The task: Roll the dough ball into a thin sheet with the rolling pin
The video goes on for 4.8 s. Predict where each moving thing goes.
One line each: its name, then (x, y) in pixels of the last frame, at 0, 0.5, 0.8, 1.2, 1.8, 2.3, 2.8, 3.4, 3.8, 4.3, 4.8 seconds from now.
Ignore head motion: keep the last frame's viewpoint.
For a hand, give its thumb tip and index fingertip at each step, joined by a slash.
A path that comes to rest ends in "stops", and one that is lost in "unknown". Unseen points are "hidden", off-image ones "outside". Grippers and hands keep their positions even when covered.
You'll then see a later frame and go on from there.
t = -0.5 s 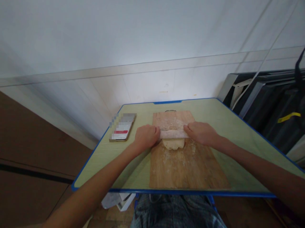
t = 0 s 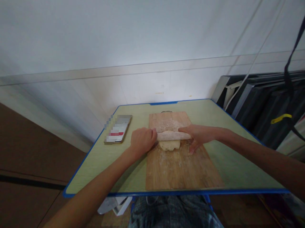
left hand: (154, 129)/(149, 137) (155, 129)/(149, 137) (155, 129)/(149, 137) (155, 129)/(149, 137) (154, 130)/(152, 131) (156, 132)/(150, 140) (155, 130)/(149, 138) (156, 130)/(150, 138) (156, 130)/(150, 138) (156, 129)/(149, 138) (157, 139)/(153, 142)
right hand: (190, 156)/(181, 139) (184, 147)/(183, 141) (189, 154)/(181, 139) (184, 148)/(183, 139) (178, 143)/(183, 139) (172, 142)/(180, 139) (168, 145)/(179, 139) (167, 143)/(179, 140) (171, 147)/(178, 139) (172, 132)/(182, 140) (178, 138)/(183, 143)

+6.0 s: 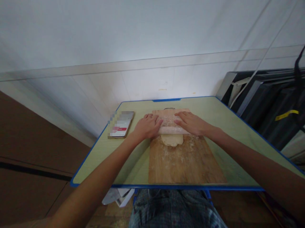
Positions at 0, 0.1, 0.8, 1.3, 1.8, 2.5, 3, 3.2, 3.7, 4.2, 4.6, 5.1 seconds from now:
wooden rolling pin: (172, 130) (172, 130) (171, 126) (171, 126) (171, 129) (171, 135) (171, 140) (171, 136) (171, 131) (171, 127) (171, 126) (171, 124)
left hand: (161, 122)/(159, 120) (161, 121)/(160, 120) (160, 115)/(159, 115) (159, 114)/(159, 116) (160, 119)/(159, 117) (160, 127)/(159, 126) (159, 136)/(158, 128) (160, 127)/(159, 125) (160, 120)/(157, 122) (158, 116)/(156, 116) (156, 112)/(154, 116) (155, 111)/(153, 112)
right hand: (175, 121)/(175, 117) (174, 119)/(173, 117) (175, 113)/(174, 114) (175, 113)/(175, 114) (174, 117)/(174, 117) (179, 131)/(176, 124) (177, 138)/(175, 128) (176, 132)/(175, 123) (175, 123)/(174, 120) (175, 114)/(177, 113) (176, 109)/(180, 112) (176, 108)/(181, 110)

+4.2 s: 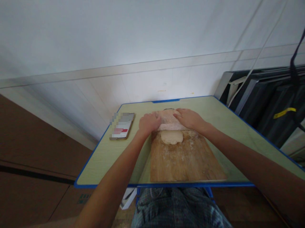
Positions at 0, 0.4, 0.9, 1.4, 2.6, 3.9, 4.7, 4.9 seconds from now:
left hand: (158, 117)/(156, 116) (156, 113)/(154, 117) (155, 111)/(153, 113) (155, 111)/(154, 112) (158, 116)/(156, 114) (159, 119)/(157, 118) (159, 123)/(157, 125) (159, 124)/(157, 126)
right hand: (174, 113)/(176, 113) (175, 109)/(179, 111) (175, 108)/(180, 110) (176, 106)/(180, 109) (177, 115)/(177, 114) (177, 119)/(176, 117) (178, 121)/(176, 119) (178, 122)/(176, 120)

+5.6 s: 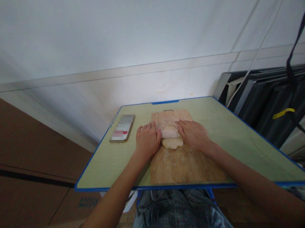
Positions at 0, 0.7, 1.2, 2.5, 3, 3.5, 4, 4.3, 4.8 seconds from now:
wooden rolling pin: (171, 134) (171, 137) (173, 142) (178, 152) (178, 142) stops
left hand: (158, 130)/(156, 124) (161, 137)/(155, 128) (163, 146)/(156, 134) (154, 151)/(163, 149) (168, 129)/(170, 126) (173, 117)/(168, 118) (167, 119)/(168, 118) (164, 119)/(168, 115) (164, 117)/(165, 118)
right hand: (178, 126)/(176, 123) (181, 133)/(177, 128) (184, 141)/(178, 132) (199, 157)/(195, 153) (191, 156)/(189, 151) (189, 157)/(187, 152) (190, 159)/(186, 150) (194, 163)/(184, 150) (189, 157)/(186, 150)

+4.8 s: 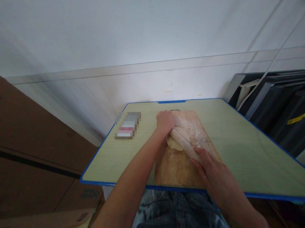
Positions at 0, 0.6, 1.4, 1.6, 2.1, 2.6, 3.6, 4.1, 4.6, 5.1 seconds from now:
wooden rolling pin: (183, 144) (180, 144) (182, 144) (183, 143) (184, 143) (183, 143) (182, 142) (179, 140) (177, 141) (175, 142)
left hand: (170, 117)/(171, 117) (167, 119)/(172, 116) (168, 117)/(171, 116) (168, 117)/(171, 117) (167, 118)/(171, 118) (166, 119)/(170, 119) (169, 119)/(170, 120) (171, 120)/(169, 125) (169, 120)/(166, 125) (164, 124)/(162, 131)
right hand: (195, 160)/(192, 152) (196, 165)/(190, 154) (197, 162)/(190, 152) (198, 160)/(191, 152) (197, 159)/(192, 150) (198, 160)/(192, 151) (195, 160)/(190, 151) (189, 148)/(186, 148) (188, 154)/(184, 151) (186, 156)/(183, 150)

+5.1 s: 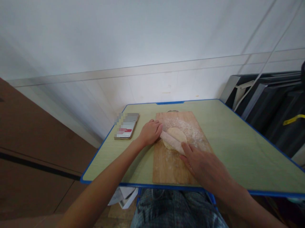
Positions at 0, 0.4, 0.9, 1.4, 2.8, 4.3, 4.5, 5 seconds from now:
wooden rolling pin: (173, 142) (169, 145) (173, 140) (175, 135) (175, 132) stops
left hand: (162, 125)/(161, 132) (157, 132)/(160, 127) (159, 137)/(155, 139) (164, 132)/(158, 139) (161, 128)/(158, 132) (161, 126)/(158, 131) (161, 127)/(158, 132) (161, 124)/(158, 126)
right hand: (183, 155)/(181, 150) (185, 156)/(181, 152) (186, 145)/(187, 141) (182, 133)/(189, 138) unknown

